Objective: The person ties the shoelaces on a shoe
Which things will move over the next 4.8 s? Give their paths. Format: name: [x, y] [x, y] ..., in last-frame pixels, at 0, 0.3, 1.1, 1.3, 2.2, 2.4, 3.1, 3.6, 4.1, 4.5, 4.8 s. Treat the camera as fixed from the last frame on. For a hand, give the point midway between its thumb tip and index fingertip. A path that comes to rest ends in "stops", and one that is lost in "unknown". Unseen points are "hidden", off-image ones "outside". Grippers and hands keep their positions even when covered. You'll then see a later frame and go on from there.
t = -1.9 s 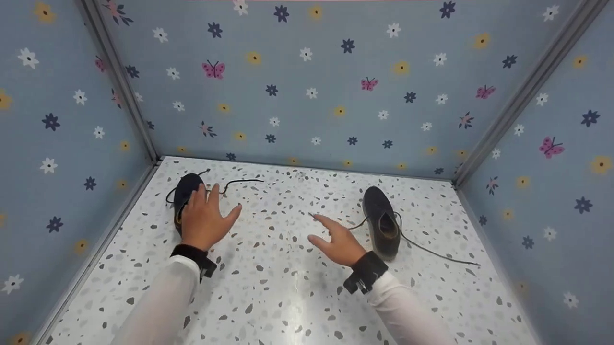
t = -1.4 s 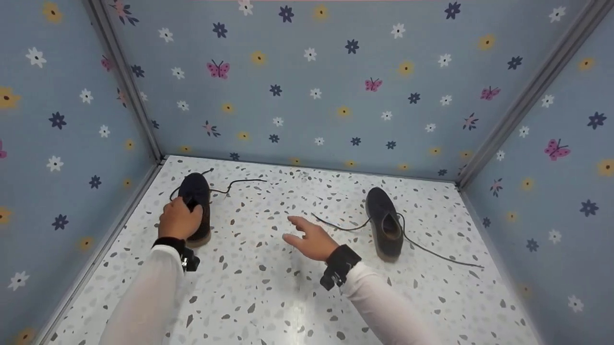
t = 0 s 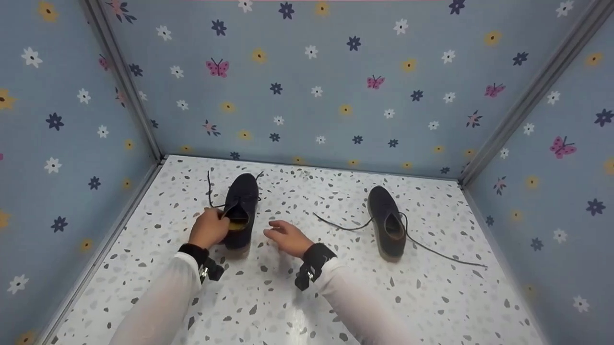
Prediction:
dark navy shoe: [241, 213] [256, 213] [292, 224] [297, 228] [305, 254] stops
black shoelace: [240, 203] [255, 204] [292, 216] [298, 220] [305, 243] [304, 244] [305, 244] [311, 242] stops
left hand: [220, 211] [235, 212] [271, 225] [278, 229] [280, 235] [280, 240] [291, 250] [291, 250] [289, 252] [288, 247] [291, 241]
right hand: [260, 222] [270, 216] [294, 223] [300, 228] [309, 253] [308, 251] [317, 239] [316, 232] [329, 209] [343, 194] [353, 191]

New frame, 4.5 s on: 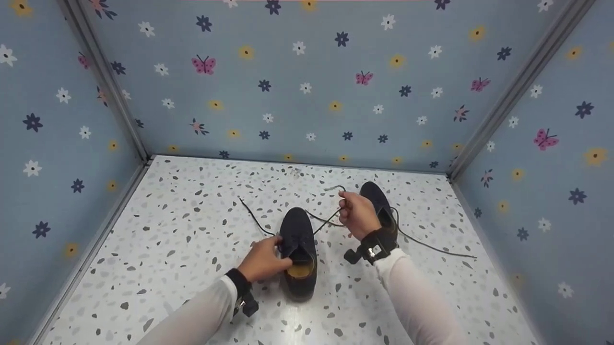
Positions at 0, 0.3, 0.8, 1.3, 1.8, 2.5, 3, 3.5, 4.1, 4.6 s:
black shoelace: [305, 239] [306, 236] [305, 239] [306, 239] [306, 239] [310, 237] [319, 229] [323, 222] [322, 219] [319, 217]
left hand: [281, 245] [283, 239] [280, 228] [277, 213] [277, 207] [295, 204] [306, 204] [313, 210] [316, 221] [312, 221]
right hand: [334, 190] [344, 187] [352, 198] [352, 200] [351, 202] [351, 197] [344, 188] [333, 186] [317, 178] [319, 185]

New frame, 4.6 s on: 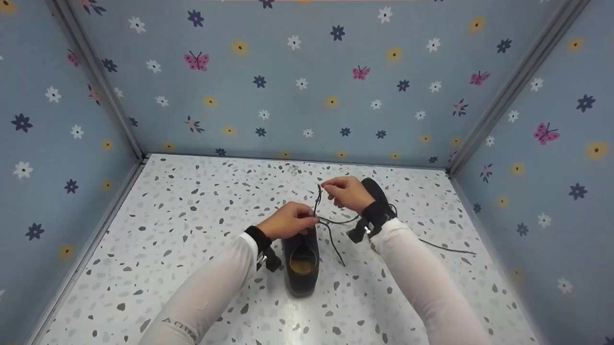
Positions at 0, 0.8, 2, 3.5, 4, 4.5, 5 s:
left hand: [309, 219] [302, 216] [300, 213] [297, 211] stops
right hand: [316, 182] [330, 213] [327, 224] [320, 217] [311, 226] [308, 237] [309, 229]

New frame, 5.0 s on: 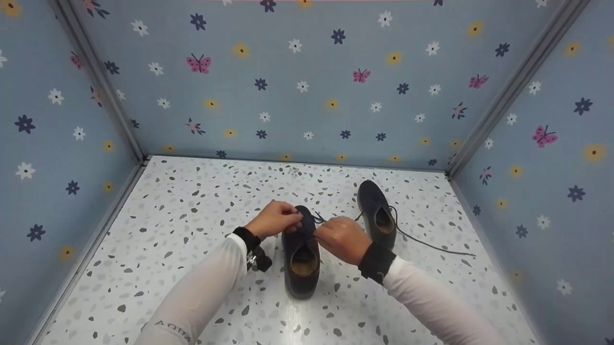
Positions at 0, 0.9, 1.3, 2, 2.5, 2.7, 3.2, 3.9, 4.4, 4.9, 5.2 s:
black shoelace: [311, 222] [307, 229] [304, 233] [310, 227] [308, 228] [304, 230] [298, 233] [299, 233] [308, 224] [314, 220] [312, 219]
left hand: [294, 214] [291, 218] [285, 226] [285, 233] [286, 233] [286, 233] [285, 233] [285, 233] [286, 229] [290, 220] [292, 217]
right hand: [310, 230] [305, 243] [301, 239] [317, 221] [310, 211] [306, 217] [296, 226] [299, 228] [314, 214] [324, 200] [329, 195]

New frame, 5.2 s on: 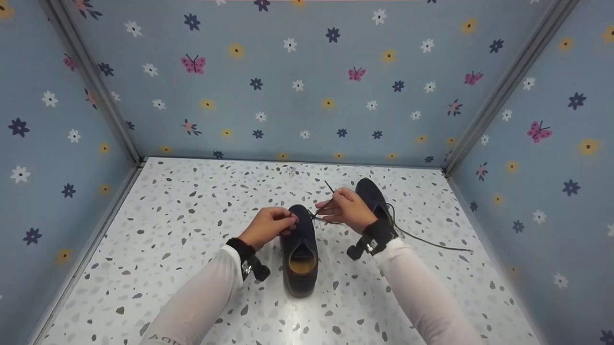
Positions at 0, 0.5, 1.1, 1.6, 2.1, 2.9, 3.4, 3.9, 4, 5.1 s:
black shoelace: [310, 218] [309, 220] [306, 221] [301, 231] [301, 236] [301, 238] stops
left hand: [290, 216] [291, 207] [281, 198] [273, 198] [268, 201] [257, 212] [255, 213] [253, 210] [253, 211] [259, 229]
right hand: [326, 193] [325, 190] [329, 187] [330, 186] [341, 189] [351, 200] [352, 198] [346, 201] [345, 202] [336, 227]

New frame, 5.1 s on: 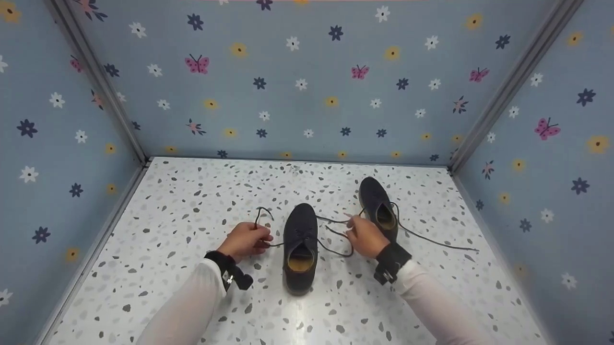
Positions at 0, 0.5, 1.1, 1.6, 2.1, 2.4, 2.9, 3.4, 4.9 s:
black shoelace: [303, 240] [303, 239] [303, 239] [303, 237] [304, 235] [304, 234] [306, 234] [306, 231] [302, 225]
left hand: [263, 227] [264, 235] [265, 229] [262, 219] [272, 219] [279, 224] [282, 228] [284, 232] [275, 216]
right hand: [340, 226] [345, 248] [345, 250] [347, 224] [351, 206] [343, 195] [322, 184] [299, 182] [304, 206]

